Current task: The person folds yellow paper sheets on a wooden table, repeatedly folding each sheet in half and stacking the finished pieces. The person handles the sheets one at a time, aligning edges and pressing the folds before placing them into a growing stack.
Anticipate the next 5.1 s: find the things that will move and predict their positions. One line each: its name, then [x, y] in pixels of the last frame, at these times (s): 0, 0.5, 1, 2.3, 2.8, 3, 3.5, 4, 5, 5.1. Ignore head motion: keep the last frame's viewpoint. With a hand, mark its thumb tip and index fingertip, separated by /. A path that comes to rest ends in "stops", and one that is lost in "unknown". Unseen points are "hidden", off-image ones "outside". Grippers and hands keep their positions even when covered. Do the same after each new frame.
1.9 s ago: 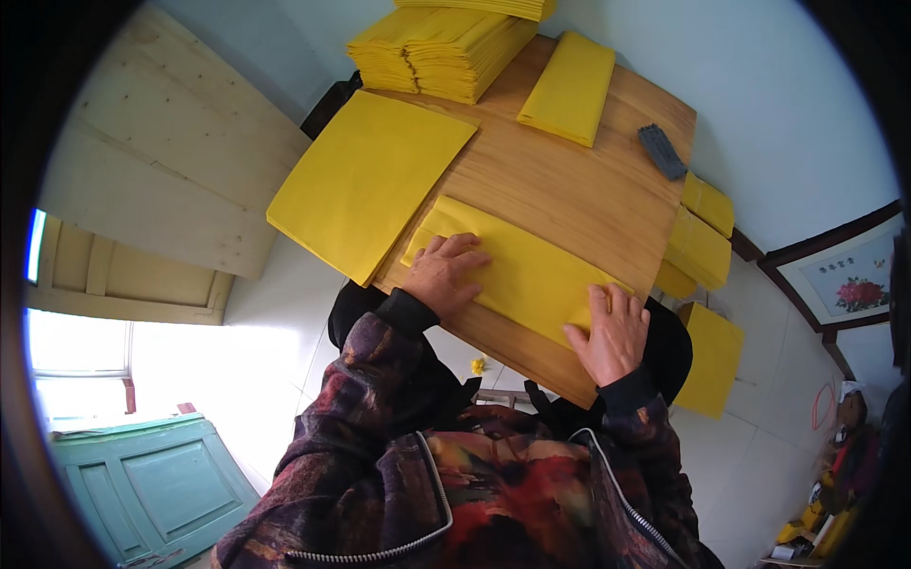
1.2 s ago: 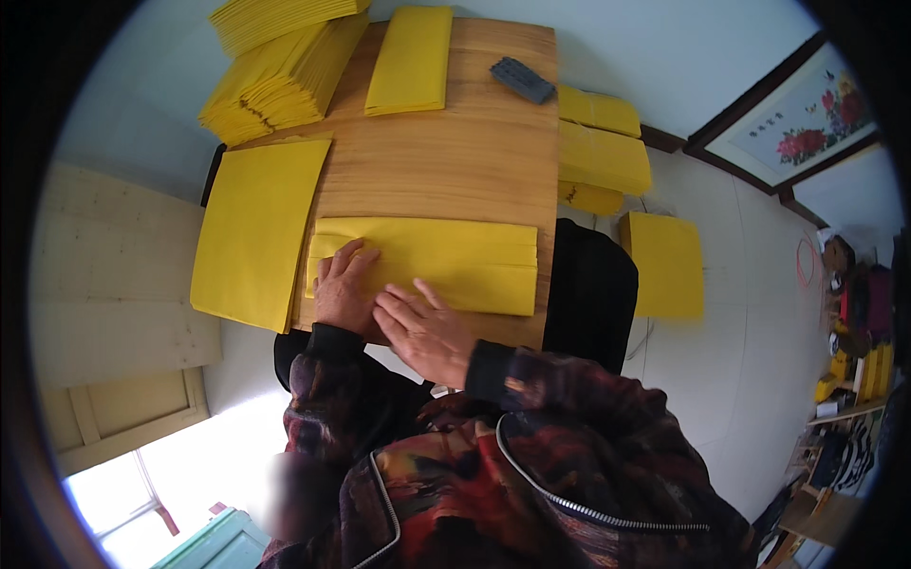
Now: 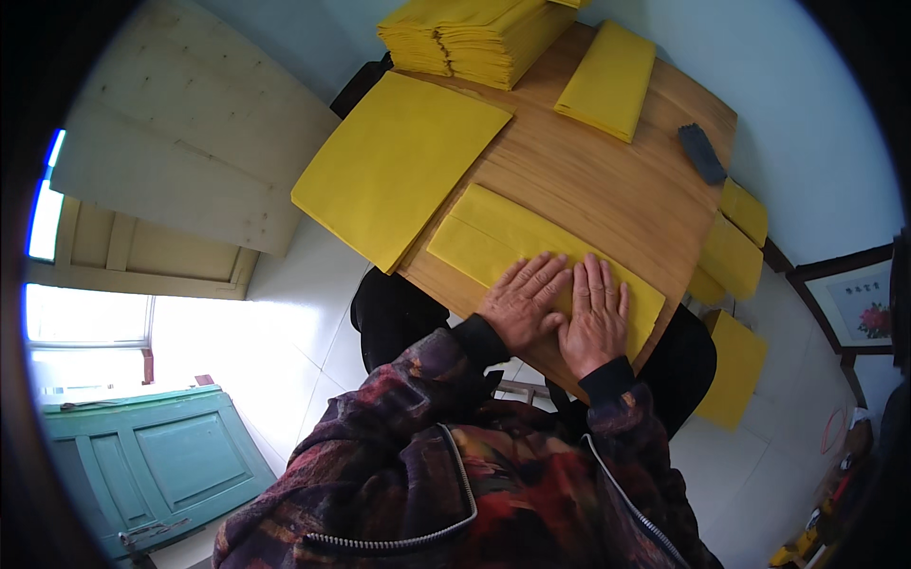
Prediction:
folded yellow paper: [544, 270] [551, 273] [554, 276] [553, 275] [557, 274] [547, 271] [554, 274] [555, 277] [540, 299] [531, 303]
left hand: [557, 319]/[566, 269] [499, 262]/[496, 211] [496, 259]/[493, 210] unknown
right hand: [559, 313]/[582, 265] [554, 313]/[582, 264] [528, 292]/[561, 247] [499, 265]/[522, 224] [589, 317]/[631, 277] unknown

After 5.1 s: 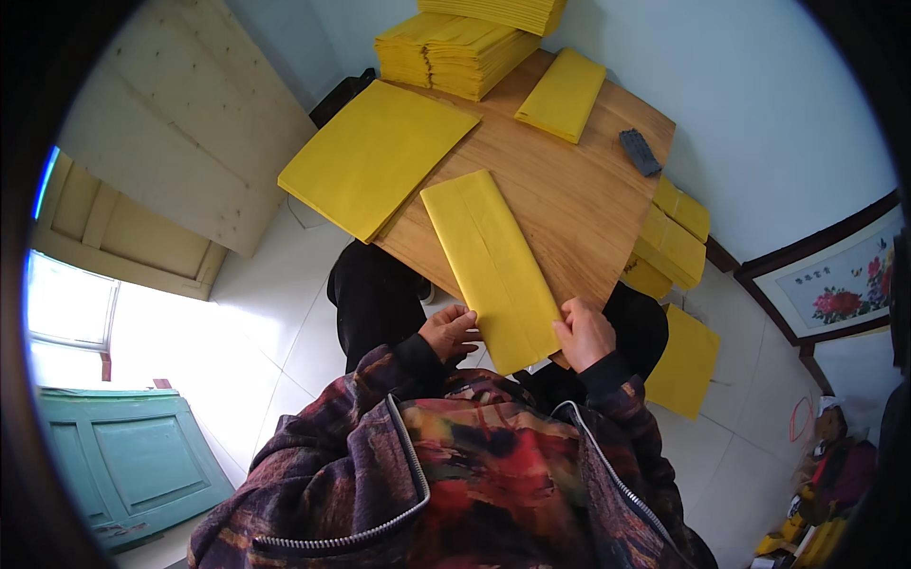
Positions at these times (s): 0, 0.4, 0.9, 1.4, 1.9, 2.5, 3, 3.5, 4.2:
folded yellow paper: [492, 269] [484, 270] [537, 156] [560, 98] [560, 101] [559, 104] [568, 101] [555, 93] [555, 93]
left hand: [472, 313]/[477, 315] [475, 318]/[480, 304] [501, 192]/[506, 185] [540, 96]/[539, 97] [538, 99]/[536, 101] [535, 103]/[527, 92] [551, 102]/[536, 82] [446, 251]/[452, 241] [367, 252]/[346, 215]
right hand: [556, 323]/[567, 313] [528, 298]/[537, 298] [561, 190]/[562, 193] [573, 112]/[578, 122] [574, 109]/[581, 119] [579, 113]/[589, 115] [586, 117]/[597, 117] [523, 188]/[528, 177] [396, 233]/[384, 221]

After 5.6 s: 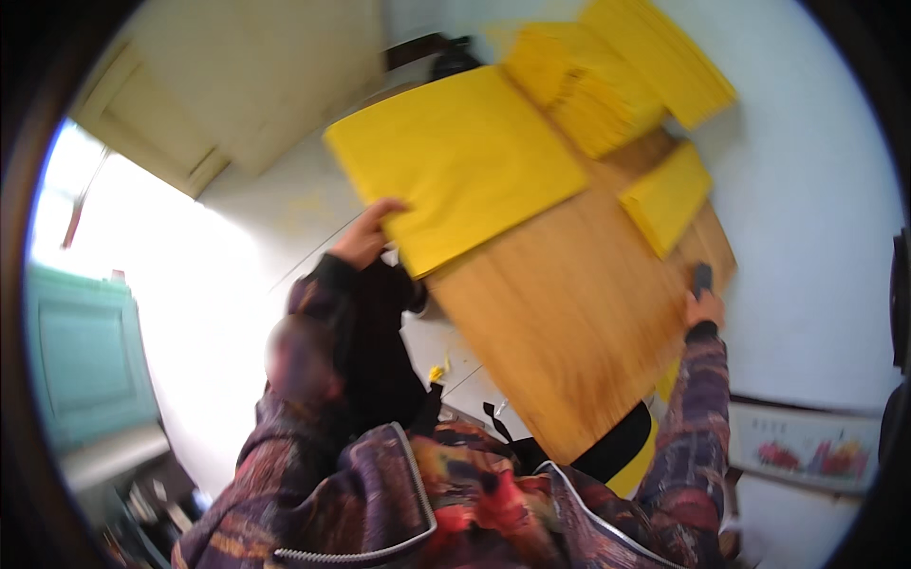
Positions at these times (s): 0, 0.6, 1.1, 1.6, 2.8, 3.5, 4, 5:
left hand: [387, 244]/[405, 210] [404, 242]/[428, 207] [405, 235]/[429, 205] [419, 220]/[428, 216] [419, 214]/[428, 211] [391, 212]/[399, 213] [409, 212]/[420, 211] [415, 216]/[427, 213]
right hand: [689, 296]/[700, 296] [477, 250]/[469, 235] [487, 238]/[492, 232] [484, 238]/[488, 224] [502, 228]/[503, 213] [693, 299]/[707, 294] [655, 282]/[656, 276] [482, 235]/[490, 231]

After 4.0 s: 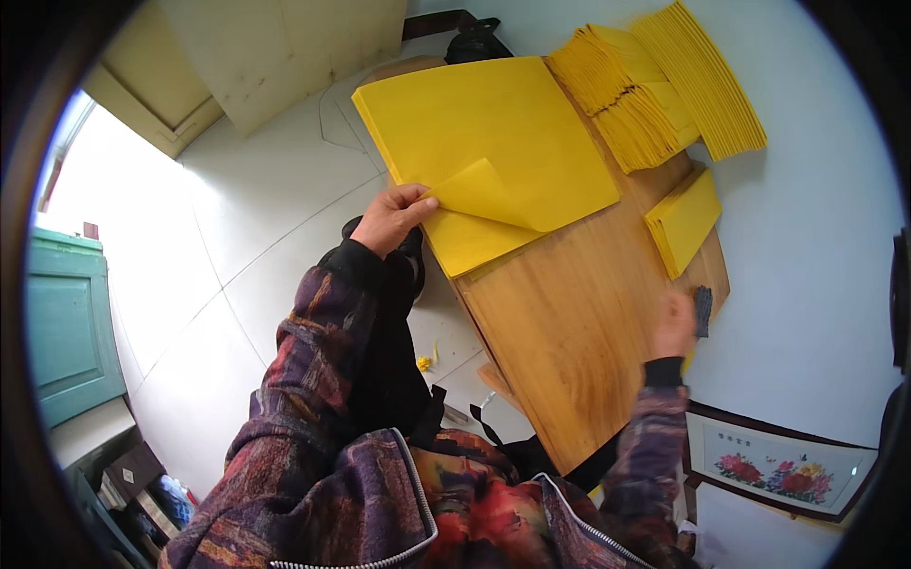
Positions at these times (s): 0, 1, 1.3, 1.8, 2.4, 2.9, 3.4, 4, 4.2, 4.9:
left hand: [432, 203]/[441, 203] [440, 208]/[450, 206] [444, 201]/[449, 210] [444, 200]/[448, 211] [438, 208]/[447, 207] [443, 210]/[449, 210] [434, 234]/[445, 211] [428, 234]/[449, 209] [427, 235]/[451, 209] [438, 227]/[451, 209]
right hand: [660, 302]/[662, 297] [510, 239]/[519, 236] [512, 238]/[519, 212] [508, 246]/[506, 240] [508, 238]/[515, 233] [505, 242]/[511, 233] [505, 256]/[499, 248] [497, 257]/[498, 257] [498, 256]/[499, 255] [503, 243]/[503, 238]

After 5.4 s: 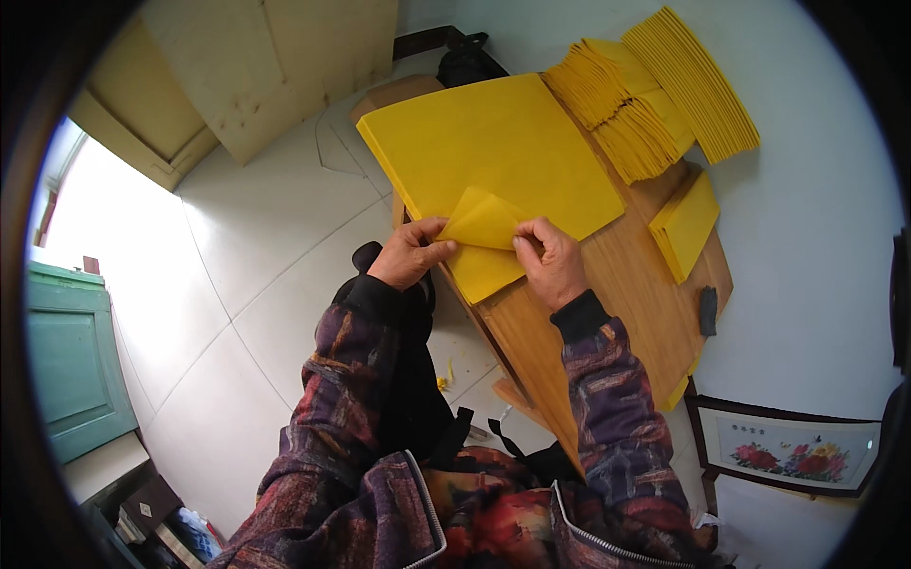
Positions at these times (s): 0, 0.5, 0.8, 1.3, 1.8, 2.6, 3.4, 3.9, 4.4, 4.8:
left hand: [456, 247]/[464, 230] [450, 229]/[457, 231] [450, 226]/[456, 231] [452, 228]/[459, 231] [446, 230]/[452, 236] [428, 226]/[418, 243] [457, 226]/[465, 230] stops
right hand: [519, 239]/[521, 234] [541, 258]/[544, 243] [513, 290]/[513, 271] [508, 279]/[509, 273] [502, 287]/[501, 269] [694, 329]/[698, 327] [514, 276]/[511, 267] [514, 272]/[520, 264] [524, 240]/[526, 243] [511, 289]/[509, 275]

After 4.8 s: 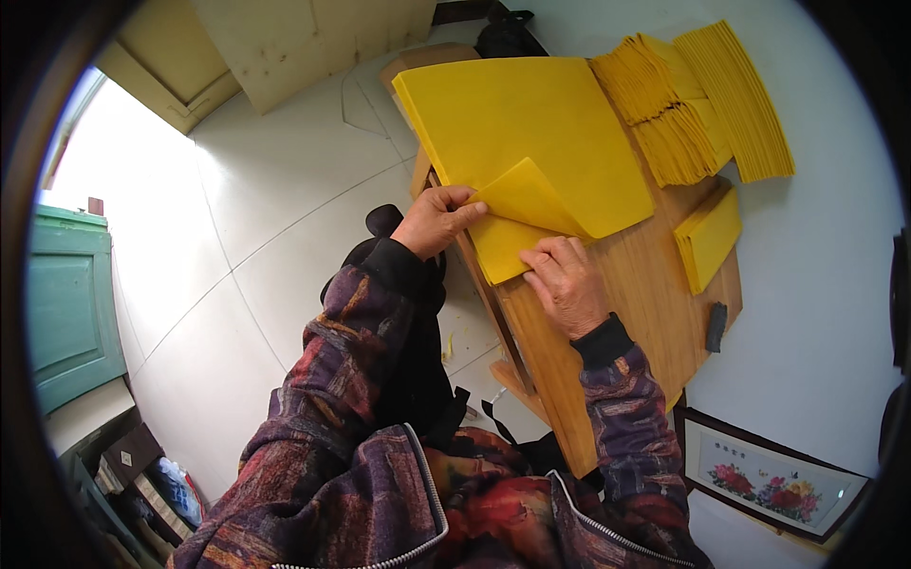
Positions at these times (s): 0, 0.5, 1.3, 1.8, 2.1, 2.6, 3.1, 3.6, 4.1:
right hand: [532, 274]/[532, 259] [534, 259]/[541, 255] [531, 275]/[533, 259] [536, 260]/[544, 255] [535, 258]/[546, 254] [540, 251]/[547, 249] [553, 214]/[559, 218] [553, 204]/[557, 211] [556, 209]/[562, 208]

